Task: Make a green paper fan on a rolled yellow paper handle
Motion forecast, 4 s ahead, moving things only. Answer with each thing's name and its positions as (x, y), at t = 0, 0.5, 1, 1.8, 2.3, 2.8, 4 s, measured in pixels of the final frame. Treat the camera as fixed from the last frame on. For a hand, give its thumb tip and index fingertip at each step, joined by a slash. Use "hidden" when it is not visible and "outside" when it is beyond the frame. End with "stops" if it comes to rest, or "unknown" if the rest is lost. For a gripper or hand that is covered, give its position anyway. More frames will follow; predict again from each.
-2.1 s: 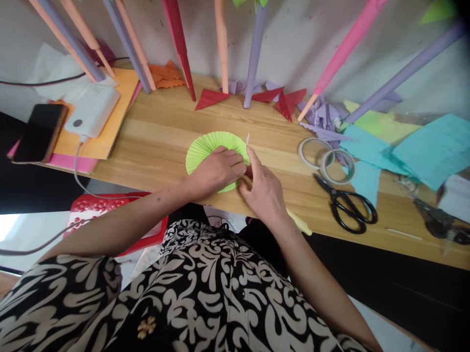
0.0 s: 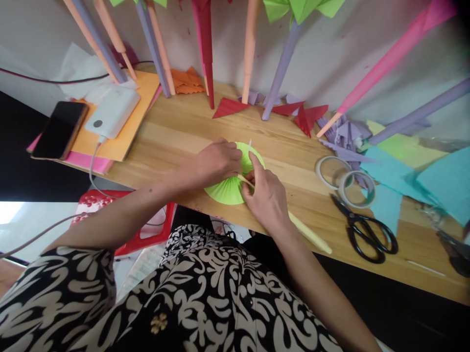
small white tape strip: (250, 144) (253, 146) (253, 145) (262, 148) stops
left hand: (242, 170)/(232, 173) (236, 164)/(225, 169) (243, 172)/(235, 177) (252, 180)/(243, 181) (247, 180)/(245, 181) (247, 179)/(243, 181) (251, 182)/(246, 182)
right hand: (247, 182)/(247, 150) (250, 184)/(250, 154) (250, 185)/(249, 152) (257, 190)/(258, 156) (258, 192)/(260, 158) (258, 191)/(259, 160) (260, 191)/(261, 157)

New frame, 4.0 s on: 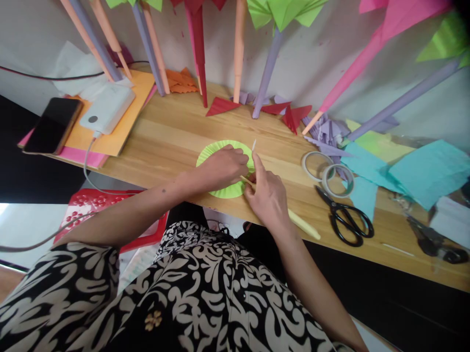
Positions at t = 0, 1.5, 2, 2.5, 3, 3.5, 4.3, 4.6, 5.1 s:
rolled yellow paper handle: (273, 203) (264, 197) (263, 197) (257, 192) (272, 204) (273, 205) (306, 233) stops
small white tape strip: (254, 145) (248, 158) (249, 155) (251, 156) (254, 157) (256, 159) hidden hidden hidden
right hand: (251, 184)/(251, 151) (256, 180)/(250, 160) (258, 178)/(249, 157) (259, 183)/(251, 158) stops

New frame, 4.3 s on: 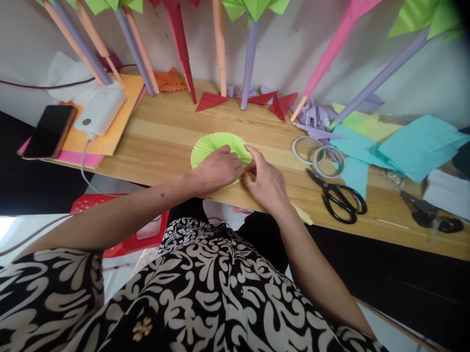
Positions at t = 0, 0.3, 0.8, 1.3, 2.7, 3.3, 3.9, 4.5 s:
rolled yellow paper handle: (298, 212) (297, 212) (298, 212) (266, 191) (256, 186) (260, 187) (265, 188) (267, 189)
small white tape strip: hidden hidden hidden (246, 140) (251, 169) (246, 160) hidden hidden
left hand: (238, 168)/(232, 173) (242, 165)/(236, 172) (243, 166)/(236, 171) (238, 167)/(238, 164) (240, 166)/(235, 169) (241, 166)/(235, 170) (238, 162)/(238, 163) (226, 152)/(226, 157)
right hand: (248, 173)/(244, 147) (249, 172)/(244, 147) (246, 175)/(242, 149) (247, 174)/(246, 147) (244, 172)/(252, 173) (243, 176)/(251, 159) (247, 176)/(249, 151) (246, 176)/(248, 150)

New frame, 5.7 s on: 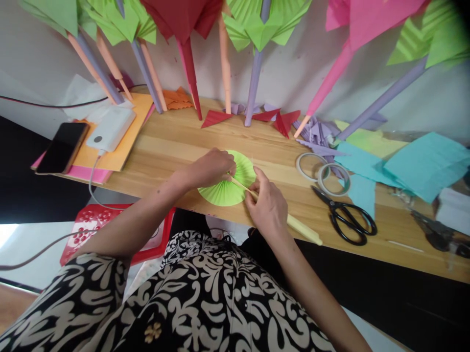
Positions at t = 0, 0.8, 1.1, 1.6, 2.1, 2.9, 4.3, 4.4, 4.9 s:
left hand: (231, 176)/(229, 176) (230, 175)/(234, 180) (232, 174)/(236, 183) (234, 174)/(240, 185) (235, 175)/(241, 187) (236, 177)/(241, 188) (241, 182)/(237, 182) stops

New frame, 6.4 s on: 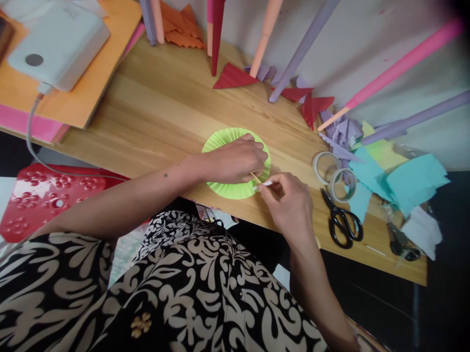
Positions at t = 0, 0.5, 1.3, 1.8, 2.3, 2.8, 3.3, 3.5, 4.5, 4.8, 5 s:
green pleated round paper fan: (236, 163) (236, 164) (236, 164) (239, 162) (246, 158) (244, 158) (245, 158) (244, 158) (238, 163) (236, 163) (238, 171)
rolled yellow paper handle: (272, 194) (277, 202) (280, 204) (287, 200) (286, 196) (287, 197) (286, 197) (285, 197) (286, 204) (281, 207) (277, 202)
small white tape strip: (267, 183) (266, 183) (264, 182) (265, 183) (267, 181) (266, 179) (263, 182) (261, 184) (260, 186) (258, 184) (256, 183)
left hand: (256, 173)/(248, 178) (255, 173)/(247, 177) (255, 173)/(249, 177) (260, 173)/(248, 177) (267, 171)/(252, 178) (263, 174)/(251, 178) (265, 174)/(252, 179) (264, 174)/(251, 179) (255, 173)/(251, 178) (252, 173)/(255, 177) (262, 165)/(273, 160)
right hand: (261, 183)/(265, 187) (261, 185)/(264, 184) (261, 186)/(274, 169) (269, 199)/(265, 189) (268, 195)/(266, 182) (268, 194)/(264, 181) (268, 192)/(262, 182) (269, 191)/(262, 183) (276, 190)/(277, 178) (284, 212)/(287, 200) (282, 209)/(282, 203)

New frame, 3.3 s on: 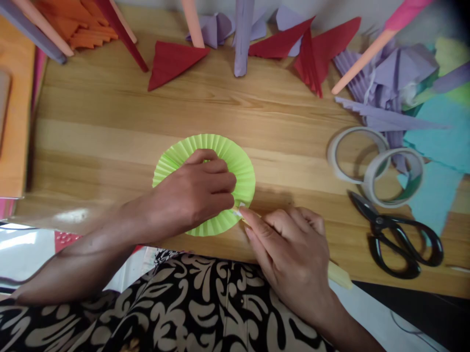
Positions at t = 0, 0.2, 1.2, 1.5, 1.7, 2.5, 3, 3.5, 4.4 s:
green pleated round paper fan: (204, 184) (204, 184) (201, 189) (200, 189) (196, 206) hidden hidden hidden hidden
rolled yellow paper handle: (275, 231) (274, 230) (273, 240) (275, 232) (271, 224) (260, 221) (231, 163) (242, 175) (249, 180)
left hand: (235, 202)/(223, 209) (235, 203)/(222, 209) (227, 197)/(225, 203) (223, 199)/(231, 200) (204, 213)/(221, 200) unknown
right hand: (249, 223)/(239, 208) (249, 222)/(241, 209) (256, 223)/(259, 201) (281, 245)/(284, 224) (279, 238)/(280, 226) (266, 236)/(243, 193) unknown

